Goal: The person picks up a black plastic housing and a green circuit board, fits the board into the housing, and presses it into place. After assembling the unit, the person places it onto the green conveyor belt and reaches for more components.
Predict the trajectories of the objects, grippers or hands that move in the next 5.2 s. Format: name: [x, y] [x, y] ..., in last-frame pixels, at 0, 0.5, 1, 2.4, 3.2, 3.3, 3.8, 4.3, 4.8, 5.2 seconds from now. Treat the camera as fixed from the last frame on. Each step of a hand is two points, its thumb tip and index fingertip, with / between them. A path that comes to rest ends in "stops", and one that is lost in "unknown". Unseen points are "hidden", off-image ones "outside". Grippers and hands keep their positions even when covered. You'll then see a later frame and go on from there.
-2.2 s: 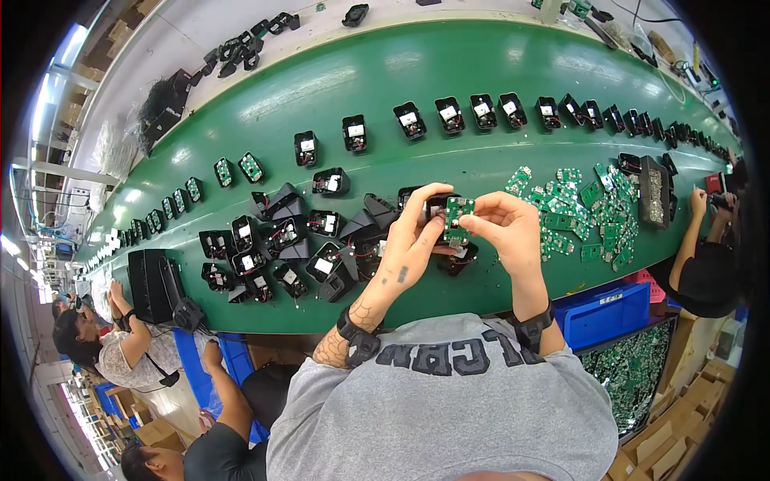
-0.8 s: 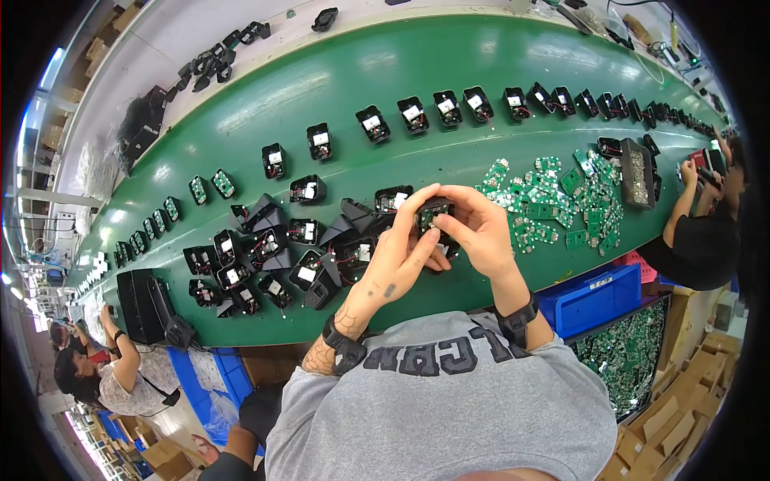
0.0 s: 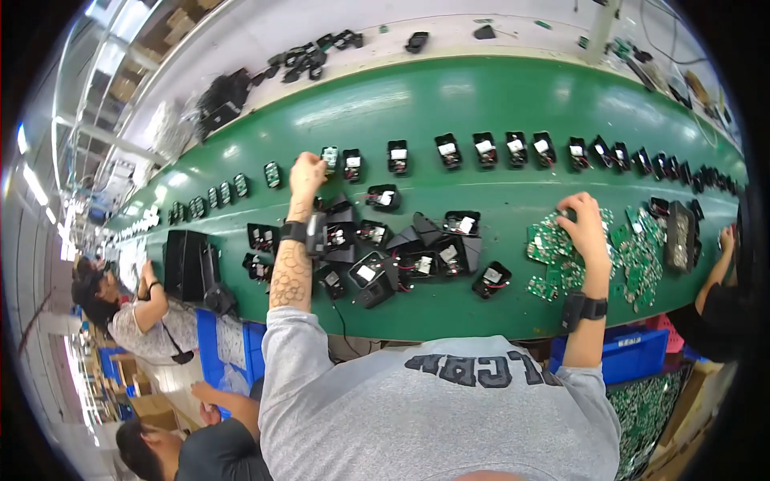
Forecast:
black plastic housing: [351, 165] [358, 162] [451, 198] [476, 200] [492, 219] [494, 220] [496, 224] [496, 225] [501, 226] [501, 222]
green circuit board: hidden [556, 207] [500, 220] [485, 210] [493, 216] [494, 217] [499, 221] [503, 222] stops
left hand: [318, 162]/[311, 164] [357, 162]/[346, 150] [451, 210]/[443, 174] [483, 218]/[470, 185] [491, 231]/[493, 209] [492, 232]/[493, 210] [495, 231]/[492, 212] [495, 232]/[486, 216] [498, 235]/[491, 224] [500, 230]/[491, 217]
right hand: [562, 220]/[565, 208] [566, 214]/[568, 202] [508, 228]/[500, 222] [493, 238]/[494, 227] [496, 233]/[494, 230] [495, 233]/[495, 229] [497, 231]/[495, 227] [501, 233]/[500, 230] stops

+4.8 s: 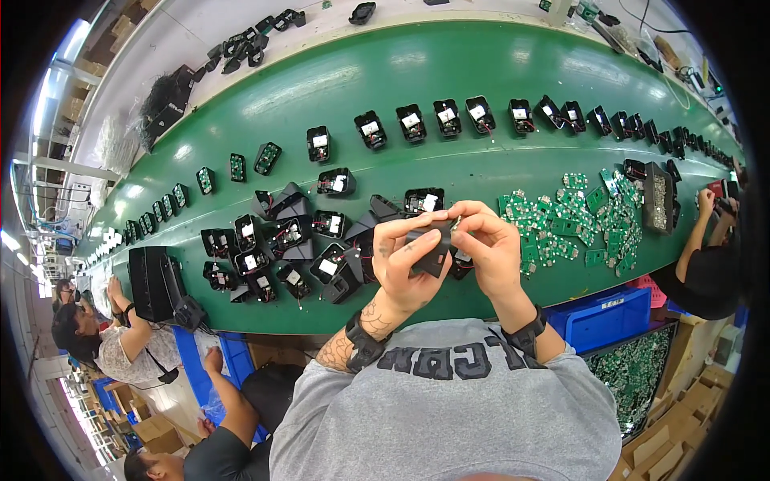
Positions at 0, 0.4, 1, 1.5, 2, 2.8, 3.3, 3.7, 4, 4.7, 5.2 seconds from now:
black plastic housing: [430, 247] [429, 241] [440, 246] [446, 224] [448, 212] [469, 212] [479, 221] [359, 159] [281, 148] [286, 155] [286, 155]
green circuit board: [455, 225] [459, 220] [463, 224] [471, 228] [475, 231] [471, 212] [480, 221] [358, 157] [281, 145] [285, 154] [285, 154]
black plastic housing: [318, 144] [318, 144] [318, 144] [318, 144] [318, 144] [318, 144] [318, 144] [318, 144] [318, 144] [328, 138] [477, 203]
green circuit board: hidden hidden hidden hidden hidden hidden hidden hidden hidden [530, 210] [494, 234]
left hand: [447, 240]/[432, 233] [449, 234]/[431, 225] [454, 239]/[442, 231] [452, 241]/[453, 189] [458, 248]/[438, 167] [463, 233]/[459, 177] [471, 237]/[473, 191] [363, 175]/[349, 141] [285, 151]/[271, 137] [335, 141]/[327, 123] [465, 196]/[471, 174]
right hand: [452, 239]/[455, 237] [457, 236]/[457, 232] [458, 236]/[459, 232] [476, 217]/[474, 212] [479, 223]/[479, 218] [475, 221]/[481, 193] [467, 228]/[465, 195] [532, 205]/[534, 189] [535, 220]/[545, 207] [542, 202]/[541, 192] [503, 213]/[498, 199]

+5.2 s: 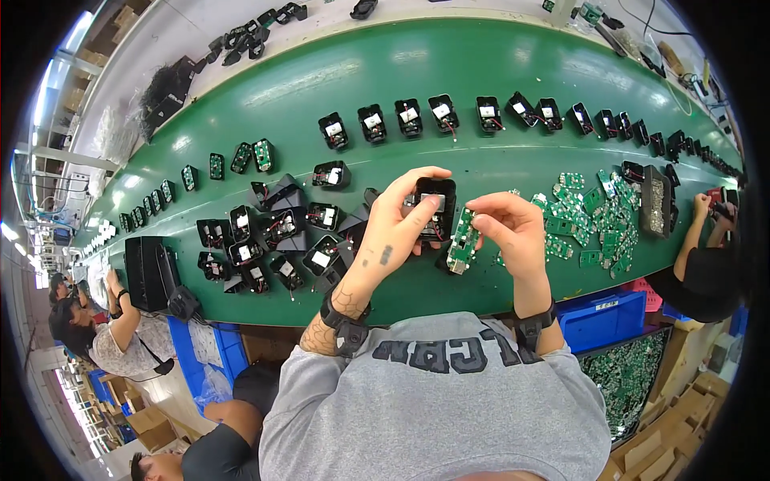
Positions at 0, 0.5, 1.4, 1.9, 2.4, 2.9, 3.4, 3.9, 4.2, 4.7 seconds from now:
black plastic housing: [434, 209] [450, 207] [446, 205] [440, 204] [438, 213] [444, 216] [454, 218] [469, 217] [466, 212] [474, 211]
green circuit board: [463, 240] [461, 225] [462, 209] [457, 199] [460, 204] [465, 211] [470, 216] [480, 218] [480, 212] [479, 211]
left hand: [435, 200]/[443, 177] [457, 225]/[457, 186] [465, 231]/[444, 176] [461, 219]/[437, 177] [459, 220]/[448, 190] [452, 228]/[463, 204] [465, 228]/[465, 203] [477, 248]/[474, 193] [468, 227]/[473, 186] [478, 235]/[469, 174]
right hand: [474, 219]/[470, 203] [472, 214]/[471, 201] [475, 221]/[476, 203] [473, 211]/[470, 204] [470, 217]/[463, 216] [468, 217]/[461, 218] [471, 218]/[476, 209] [493, 205]/[497, 200] [495, 203]/[497, 198] [488, 212]/[498, 192]

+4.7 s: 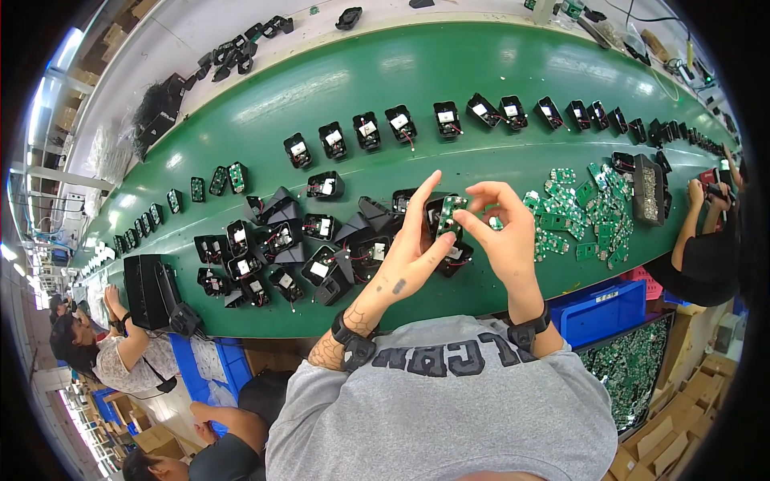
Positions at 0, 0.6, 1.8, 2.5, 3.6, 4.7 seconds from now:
black plastic housing: [442, 218] [459, 226] [462, 222] [471, 223] [484, 225] [501, 220]
green circuit board: [451, 216] [460, 225] [471, 227] [475, 223] [485, 225] [502, 220]
left hand: [451, 241]/[439, 180] [458, 248]/[457, 180] [469, 257]/[446, 175] [485, 249]/[459, 174] [491, 245]/[477, 178] [489, 237]/[478, 183]
right hand: [461, 216]/[471, 196] [467, 224]/[458, 189] [484, 219]/[486, 203] [484, 213]/[485, 198] [490, 225]/[485, 187] [508, 215]/[507, 187]

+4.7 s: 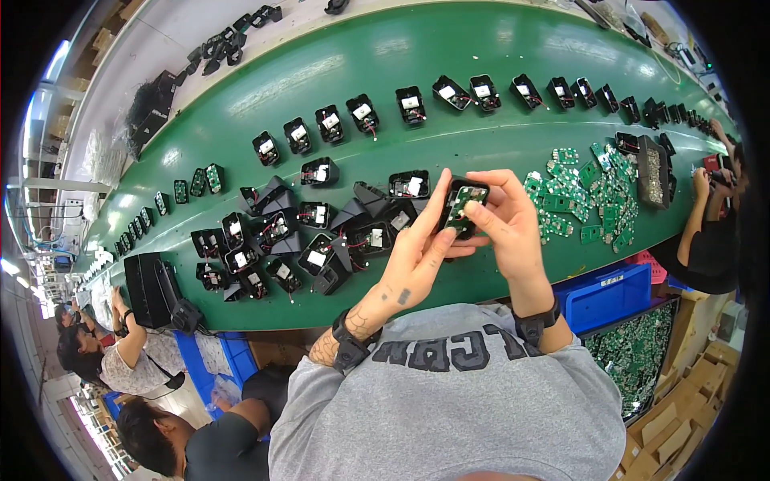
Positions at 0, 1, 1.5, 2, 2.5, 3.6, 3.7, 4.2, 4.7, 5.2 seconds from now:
black plastic housing: [463, 209] [467, 215] [480, 215] [491, 223] [498, 236] hidden hidden [243, 155] stops
green circuit board: [464, 209] [471, 218] [475, 216] [485, 226] [487, 239] hidden hidden hidden hidden hidden
black plastic housing: [266, 148] [266, 148] [266, 148] [266, 148] [266, 148] [269, 156] [266, 155] [443, 175] stops
green circuit board: hidden hidden hidden hidden hidden hidden [538, 164] [491, 169] [474, 180] [473, 185]
left hand: [450, 228]/[439, 170] [459, 219]/[460, 180] [464, 221]/[464, 177] [474, 233]/[476, 183] [480, 247]/[491, 193] [268, 155]/[262, 145] [264, 149]/[259, 134] [450, 181]/[432, 148] [459, 186]/[444, 149] [463, 184]/[436, 148]
right hand: [469, 204]/[470, 173] [477, 202]/[479, 188] [478, 197]/[472, 158] [480, 222]/[459, 186] [478, 237]/[476, 190] [527, 182]/[530, 168] [547, 168]/[550, 156] [508, 196]/[504, 171] [493, 207]/[490, 185] [490, 214]/[489, 193]

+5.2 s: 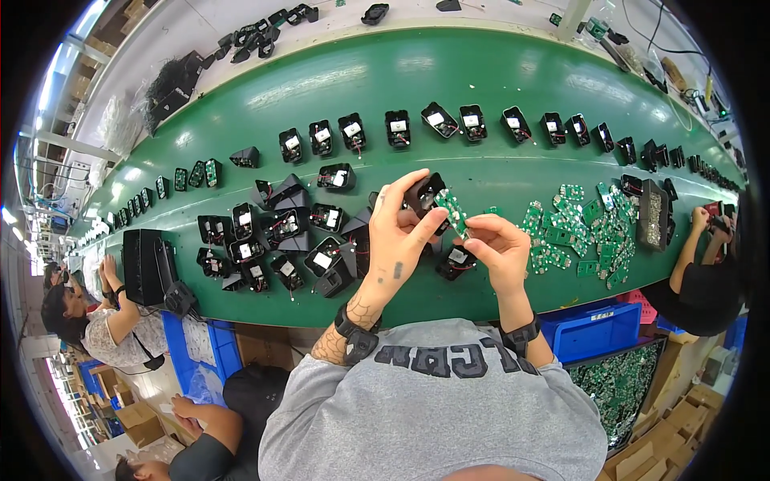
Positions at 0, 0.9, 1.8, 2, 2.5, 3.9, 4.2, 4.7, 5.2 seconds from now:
black plastic housing: [427, 200] [417, 211] [428, 223] [429, 222] [442, 232] [461, 218] [484, 213] [490, 218] [484, 220]
green circuit board: [452, 213] [442, 208] [455, 210] [454, 209] [463, 213] [468, 218] [482, 219] [479, 219] [471, 221]
left hand: [441, 211]/[421, 173] [440, 216]/[426, 191] [447, 221]/[435, 202] [442, 218]/[428, 198] [455, 228]/[445, 209] [453, 228]/[452, 199] [468, 223]/[476, 188] [480, 238]/[476, 194] [461, 230]/[460, 197]
right hand: [466, 242]/[468, 222] [459, 225]/[464, 222] [460, 223]/[465, 218] [460, 228]/[463, 222] [463, 226]/[468, 226] [478, 221]/[476, 217] [492, 222]/[494, 211] [487, 227]/[487, 193] [483, 229]/[480, 195]

